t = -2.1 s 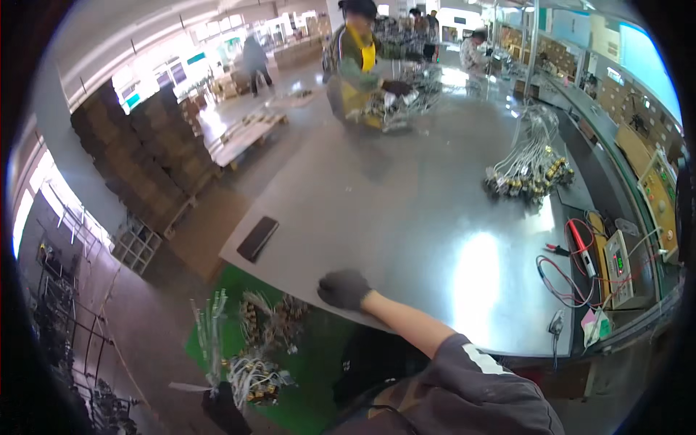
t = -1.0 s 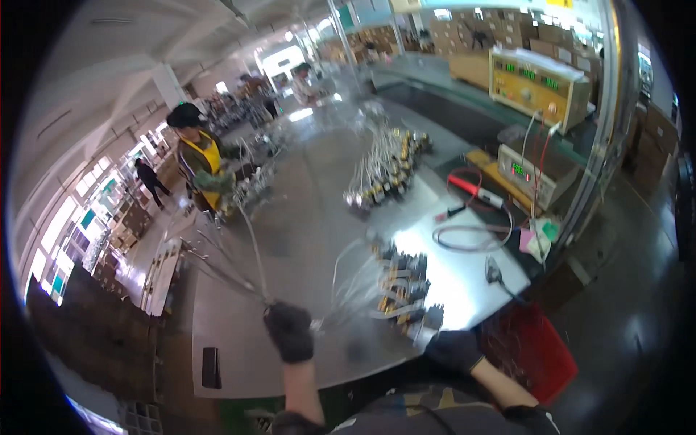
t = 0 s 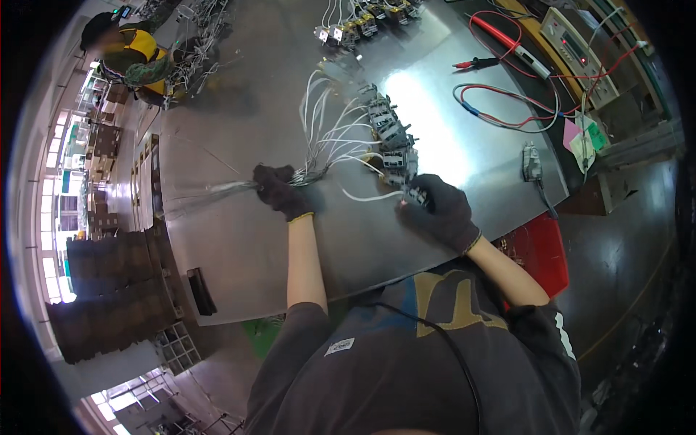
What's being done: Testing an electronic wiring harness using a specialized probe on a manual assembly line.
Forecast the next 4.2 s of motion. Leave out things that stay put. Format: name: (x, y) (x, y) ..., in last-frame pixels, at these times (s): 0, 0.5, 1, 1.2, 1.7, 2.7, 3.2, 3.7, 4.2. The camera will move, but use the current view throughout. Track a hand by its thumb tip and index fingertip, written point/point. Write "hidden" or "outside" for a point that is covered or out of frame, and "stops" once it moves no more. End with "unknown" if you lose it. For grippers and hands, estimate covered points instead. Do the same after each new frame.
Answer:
left hand: (255, 164)/(267, 173) (244, 145)/(266, 155) (248, 141)/(268, 151) (247, 139)/(267, 149) (246, 135)/(268, 145) (248, 131)/(267, 142) (253, 129)/(268, 143) (253, 128)/(269, 142) (255, 126)/(266, 136)
right hand: (404, 204)/(417, 185) (392, 248)/(388, 231) (359, 236)/(360, 208) (363, 252)/(362, 225) (369, 229)/(370, 194) (379, 208)/(403, 184) (391, 196)/(415, 185) (367, 196)/(373, 164) (362, 226)/(368, 202)

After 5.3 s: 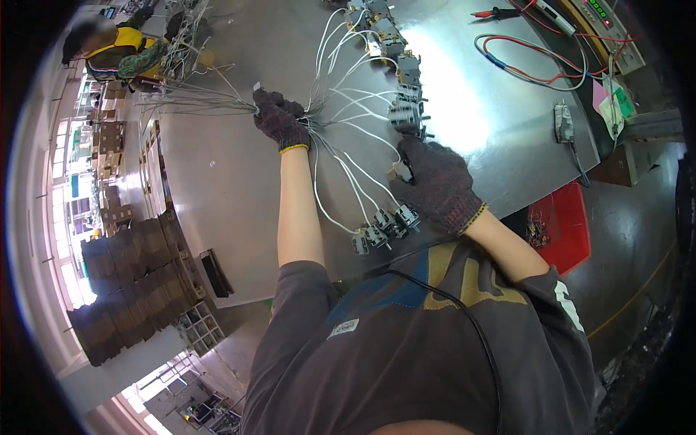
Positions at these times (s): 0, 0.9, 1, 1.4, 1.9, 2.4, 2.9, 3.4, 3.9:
left hand: (265, 93)/(270, 93) (261, 86)/(276, 99) (260, 87)/(275, 99) (265, 85)/(279, 97) (264, 84)/(279, 98) (264, 82)/(282, 94) (268, 76)/(285, 88) (273, 71)/(287, 74) (269, 69)/(286, 74)
right hand: (396, 181)/(410, 154) (399, 164)/(408, 123) (404, 172)/(415, 120) (407, 165)/(411, 121) (415, 150)/(422, 106) (397, 177)/(406, 133) (403, 181)/(400, 159) (440, 210)/(436, 195) (406, 197)/(414, 154)

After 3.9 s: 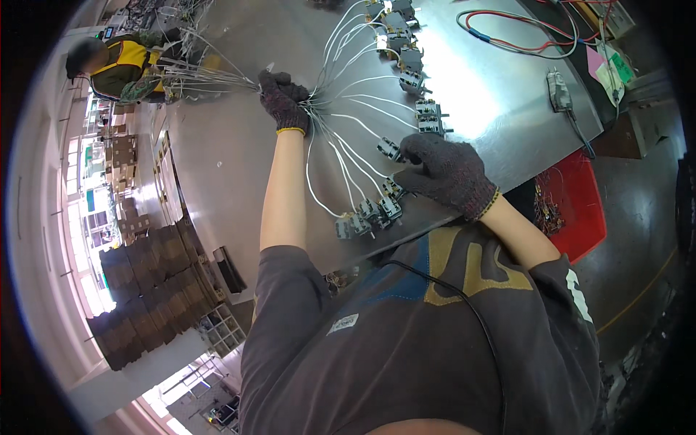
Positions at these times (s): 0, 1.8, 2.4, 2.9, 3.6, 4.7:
bundle of white-wired switches: (331, 111) (330, 120) (331, 123) (331, 122) (334, 121) (338, 124)
left hand: (263, 70)/(280, 72) (268, 68)/(286, 78) (268, 70)/(289, 80) (269, 69)/(291, 76) (270, 65)/(293, 75) (271, 65)/(299, 72)
right hand: (400, 177)/(404, 134) (406, 91)/(406, 32) (421, 141)/(422, 110) (410, 103)/(412, 76) (454, 73)/(453, 53) (463, 109)/(463, 90)

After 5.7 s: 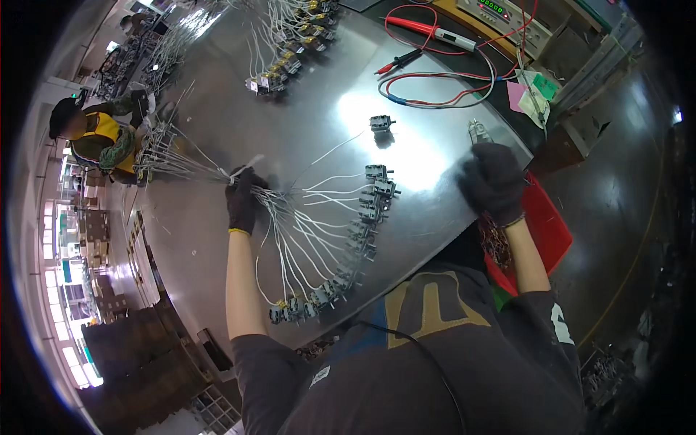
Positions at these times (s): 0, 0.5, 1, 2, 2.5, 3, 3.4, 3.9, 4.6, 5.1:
bundle of white-wired switches: (294, 212) (300, 217) (298, 227) (319, 247) (319, 244) stops
white tape-wrapped test probe: (480, 135) (463, 130) (370, 110) (434, 143) (420, 169) (416, 166) (410, 164) (407, 164) (399, 175) (398, 178)
left hand: (242, 171)/(249, 174) (242, 294)/(241, 285) (260, 294)/(253, 283) (381, 189)/(382, 157) (368, 186)/(377, 158) (371, 193)/(381, 159) stops
right hand: (465, 169)/(473, 146) (460, 142)/(457, 122) (367, 113)/(367, 103) (431, 149)/(435, 129) (424, 183)/(428, 155) (420, 183)/(423, 154) (415, 180)/(415, 152) (413, 181)/(411, 152) (406, 191)/(405, 162) (413, 194)/(402, 164)

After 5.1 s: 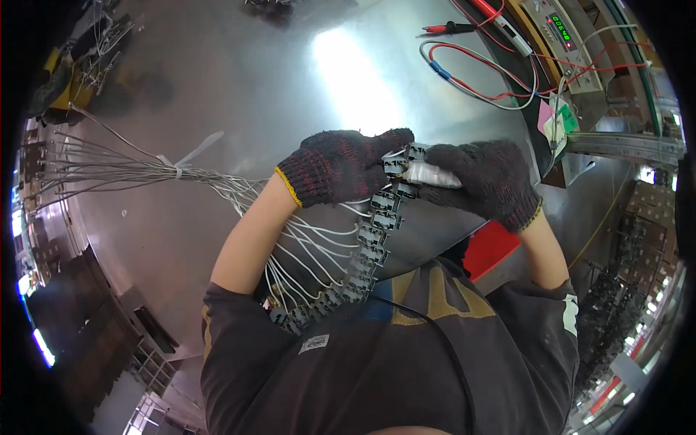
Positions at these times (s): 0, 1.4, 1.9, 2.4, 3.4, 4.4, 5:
bundle of white-wired switches: (296, 220) (281, 214) (283, 214) (281, 212) (287, 211) (287, 212) (277, 215)
white tape-wrapped test probe: (433, 175) (420, 199) (414, 200) (422, 190) (435, 174) (422, 199) (419, 218)
left hand: (383, 176)/(402, 138) (346, 238)/(385, 169) (357, 225)/(380, 166) (359, 215)/(376, 171) (367, 188)/(369, 148) (363, 187)/(374, 142) (295, 193)/(305, 132)
right hand: (439, 195)/(438, 157) (417, 216)/(432, 185) (414, 216)/(426, 184) (423, 205)/(431, 172) (434, 192)/(436, 152) (417, 216)/(427, 179) (409, 239)/(414, 202)

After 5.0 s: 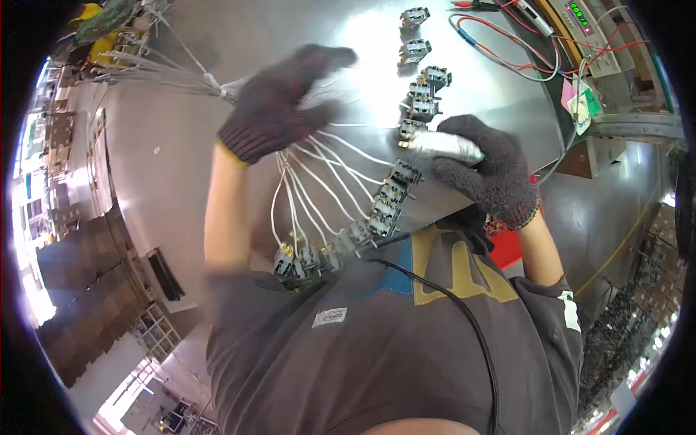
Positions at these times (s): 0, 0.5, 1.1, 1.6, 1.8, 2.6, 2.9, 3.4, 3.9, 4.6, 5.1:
bundle of white-wired switches: (310, 136) (315, 138) (338, 98) stops
white tape-wrapped test probe: (446, 146) (403, 137) (485, 106) (452, 113) (454, 114) (458, 122) (449, 135) (453, 134) (447, 131) (464, 143) (455, 148)
left hand: (330, 117)/(345, 63) (321, 167)/(345, 144) (340, 122)/(356, 99) (346, 125)/(360, 101) stops
right hand: (436, 167)/(441, 131) (390, 146)/(397, 124) (472, 114)/(483, 89) (448, 126)/(458, 96) (458, 127)/(460, 95) (460, 136)/(462, 103) (452, 147)/(460, 116) (448, 150)/(460, 118) (448, 145)/(451, 110) (454, 159)/(463, 125) (455, 166)/(457, 127)

